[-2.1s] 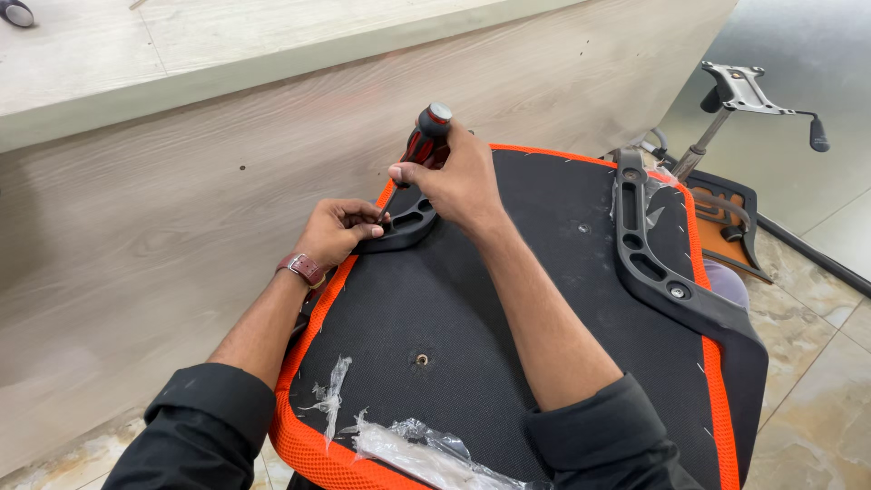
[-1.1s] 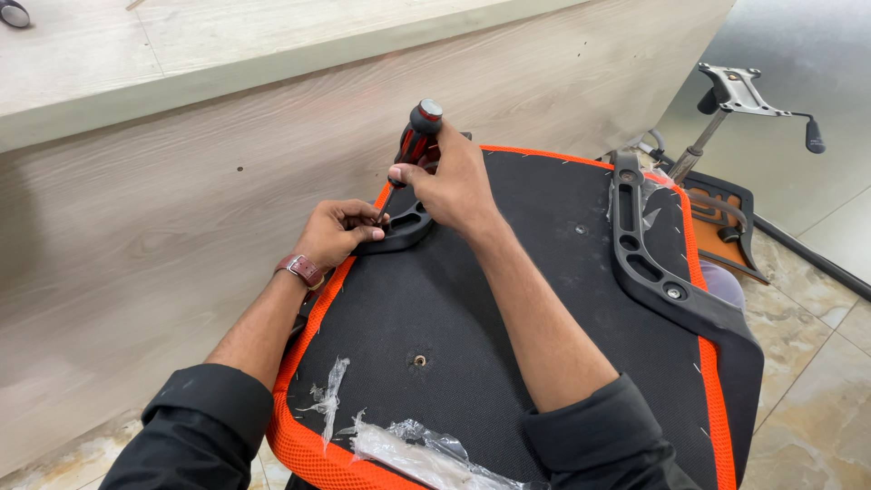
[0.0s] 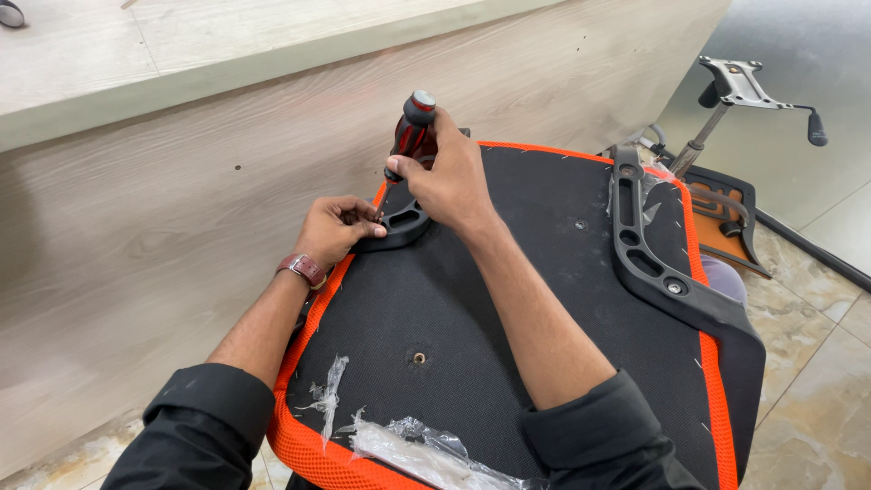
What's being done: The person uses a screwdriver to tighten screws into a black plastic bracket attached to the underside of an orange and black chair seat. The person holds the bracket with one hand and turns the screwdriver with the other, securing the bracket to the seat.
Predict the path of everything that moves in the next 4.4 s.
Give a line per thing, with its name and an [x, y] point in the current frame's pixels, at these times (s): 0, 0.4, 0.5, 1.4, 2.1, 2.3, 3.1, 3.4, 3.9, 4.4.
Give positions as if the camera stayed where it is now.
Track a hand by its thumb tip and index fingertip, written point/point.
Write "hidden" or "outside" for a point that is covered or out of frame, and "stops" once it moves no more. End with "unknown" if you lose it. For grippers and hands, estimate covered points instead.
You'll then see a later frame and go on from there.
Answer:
red and black screwdriver: [406, 143] [405, 145] [403, 144] [394, 149] [404, 147] [403, 147] [401, 142] [385, 141] [394, 146] [393, 141]
left hand: [385, 232]/[381, 218] [379, 230]/[384, 215] [384, 230]/[385, 215] [382, 232]/[380, 220] [382, 232]/[384, 219] [380, 231]/[383, 221] [385, 228]/[386, 217] [385, 224]/[387, 214] [384, 219]/[389, 212] [380, 212]/[385, 205]
right hand: [384, 157]/[410, 125] [386, 164]/[404, 135] [381, 164]/[403, 136] [385, 168]/[391, 136] [376, 163]/[401, 148] [378, 163]/[396, 138] [371, 164]/[400, 157] [373, 164]/[385, 125] [377, 169]/[385, 137] [375, 170]/[385, 146]

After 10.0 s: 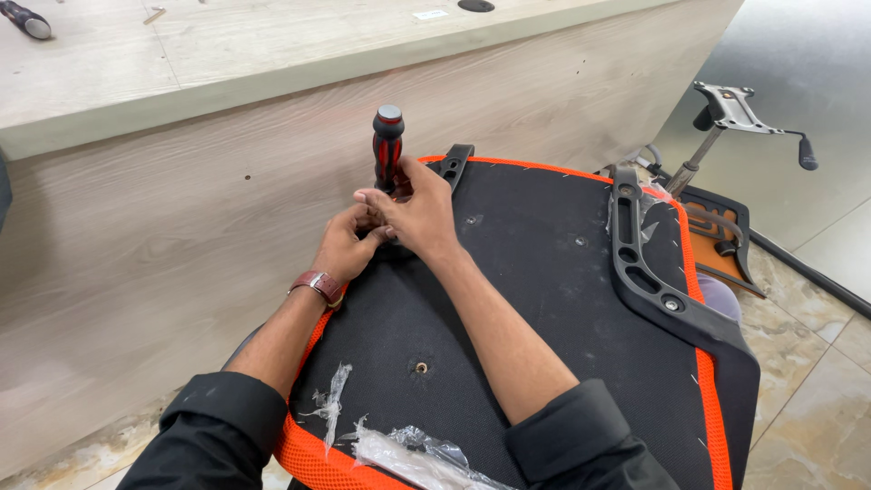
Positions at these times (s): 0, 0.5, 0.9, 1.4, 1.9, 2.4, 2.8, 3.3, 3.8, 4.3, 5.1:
right hand: [363, 196]/[387, 181] [356, 197]/[389, 181] [364, 194]/[379, 170] [364, 194]/[379, 166] [365, 189]/[386, 165] [371, 193]/[388, 167] [371, 193]/[378, 162] [374, 192]/[385, 165] [371, 194]/[375, 164] [369, 196]/[374, 166] [364, 196]/[392, 175]

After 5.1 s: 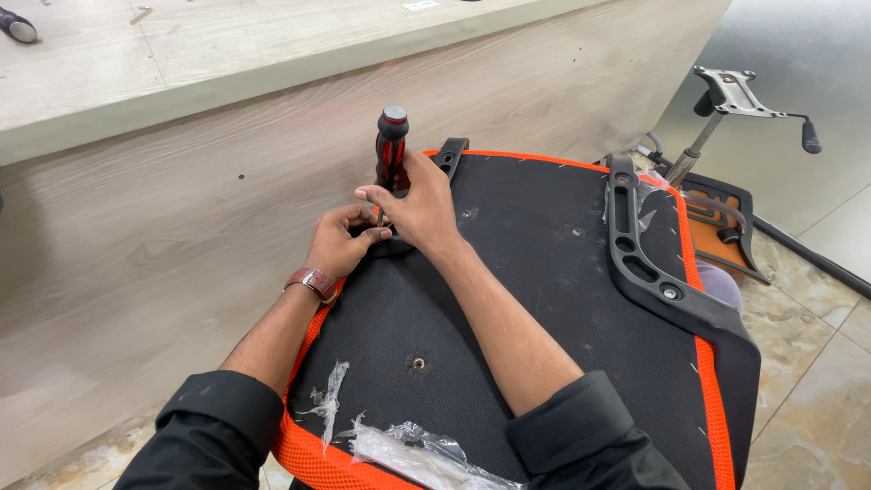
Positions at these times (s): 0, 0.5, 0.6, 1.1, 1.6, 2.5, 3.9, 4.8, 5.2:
red and black screwdriver: [388, 161] [370, 163] [377, 163] [382, 160] [377, 160] stops
right hand: [358, 193]/[387, 171] [361, 194]/[377, 167] [356, 195]/[382, 176] [356, 193]/[383, 171] [362, 192]/[381, 168] [369, 194]/[368, 160] stops

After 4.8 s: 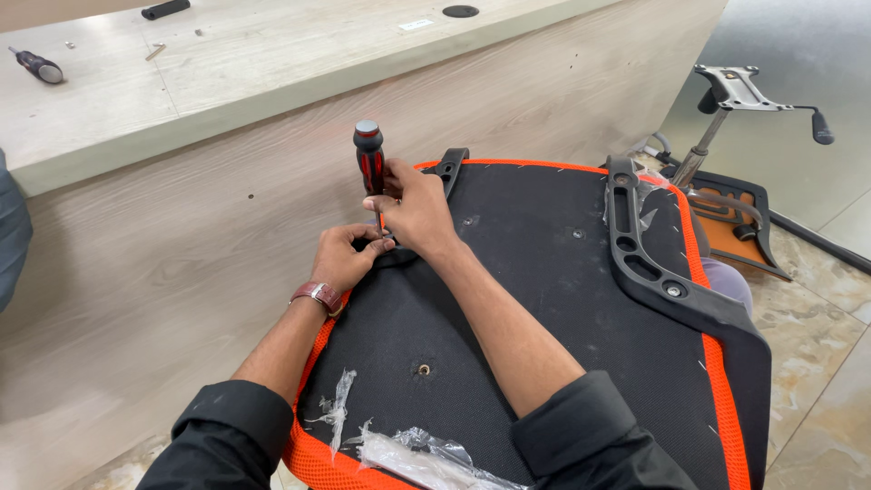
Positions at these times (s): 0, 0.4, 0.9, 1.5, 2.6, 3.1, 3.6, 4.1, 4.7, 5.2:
red and black screwdriver: [372, 173] [371, 175] [371, 175] [373, 176] [382, 181] [380, 177] [383, 180] [373, 176] [373, 175] [400, 173]
left hand: [388, 243]/[382, 241] [388, 243]/[382, 244] [388, 243]/[383, 241] [387, 244]/[382, 243] [387, 246]/[381, 246] [387, 246]/[381, 244] [389, 247]/[383, 247] [383, 245]/[381, 244] [382, 246]/[379, 241] [411, 237]/[402, 230]
right hand: [367, 200]/[373, 168] [375, 208]/[367, 172] [369, 205]/[373, 170] [370, 205]/[373, 178] [379, 208]/[371, 178] [379, 204]/[374, 180] [382, 209]/[376, 178] [368, 203]/[373, 174] [375, 213]/[372, 186] [392, 200]/[396, 183]

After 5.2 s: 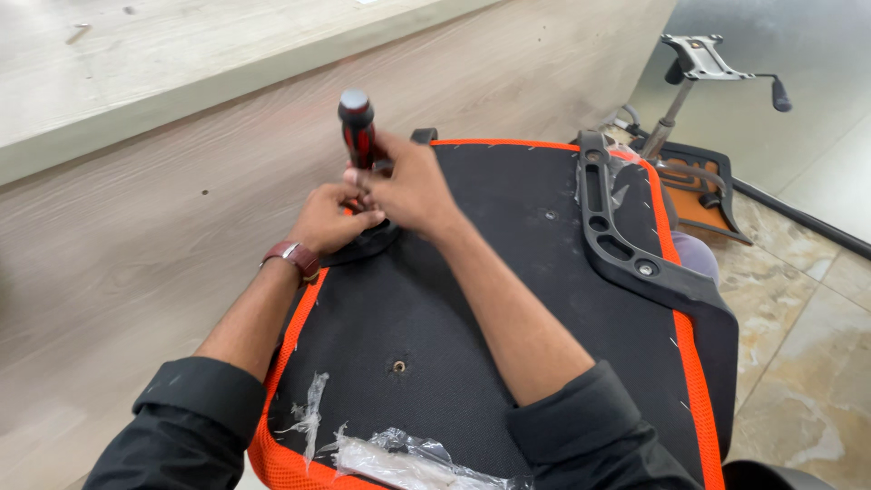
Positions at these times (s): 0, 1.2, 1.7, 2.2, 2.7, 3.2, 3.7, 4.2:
red and black screwdriver: [361, 148] [743, 195] [725, 202] [727, 196] [716, 197] [704, 184] [688, 175] [716, 191]
left hand: [378, 216]/[368, 210] [615, 283]/[623, 263] [613, 294]/[626, 274] [621, 295]/[622, 276] [634, 286]/[617, 279] stops
right hand: [354, 177]/[358, 159] [694, 205]/[717, 185] [681, 212]/[705, 191] [682, 206]/[702, 196] [678, 208]/[696, 193] [666, 202]/[685, 178] [666, 198]/[663, 178] [662, 213]/[692, 180]

